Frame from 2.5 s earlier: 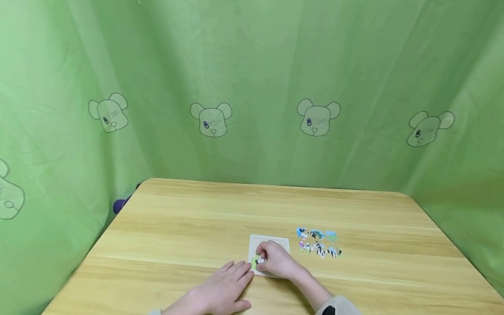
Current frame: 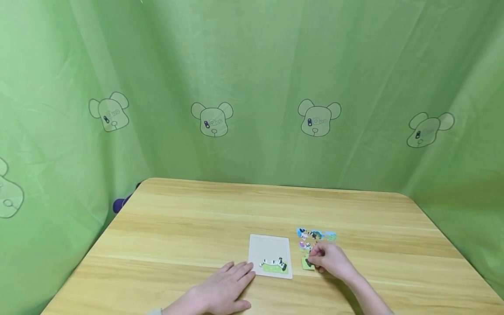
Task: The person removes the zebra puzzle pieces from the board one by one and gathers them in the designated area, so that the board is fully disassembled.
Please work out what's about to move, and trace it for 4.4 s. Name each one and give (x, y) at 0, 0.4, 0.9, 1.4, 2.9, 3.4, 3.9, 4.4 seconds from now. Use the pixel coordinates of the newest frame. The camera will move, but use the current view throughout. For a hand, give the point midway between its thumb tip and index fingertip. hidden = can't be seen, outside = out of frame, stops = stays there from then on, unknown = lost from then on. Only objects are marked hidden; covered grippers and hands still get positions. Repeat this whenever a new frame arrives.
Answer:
green grass puzzle edge piece: (269, 266) (269, 266) (269, 266) (269, 265) (279, 260) (312, 260) (326, 267) (327, 266)
right hand: (321, 258) (319, 255) (295, 252) (283, 262) (295, 254) (325, 254) (337, 261) (340, 262)

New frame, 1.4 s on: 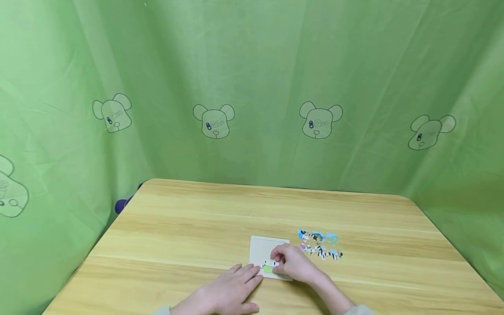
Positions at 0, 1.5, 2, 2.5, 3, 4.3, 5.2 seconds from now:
green grass puzzle edge piece: (269, 267) (279, 261) (313, 262) (327, 270) stops
right hand: (284, 264) (296, 256) (326, 256) (338, 263) (341, 264) (290, 261) (295, 261)

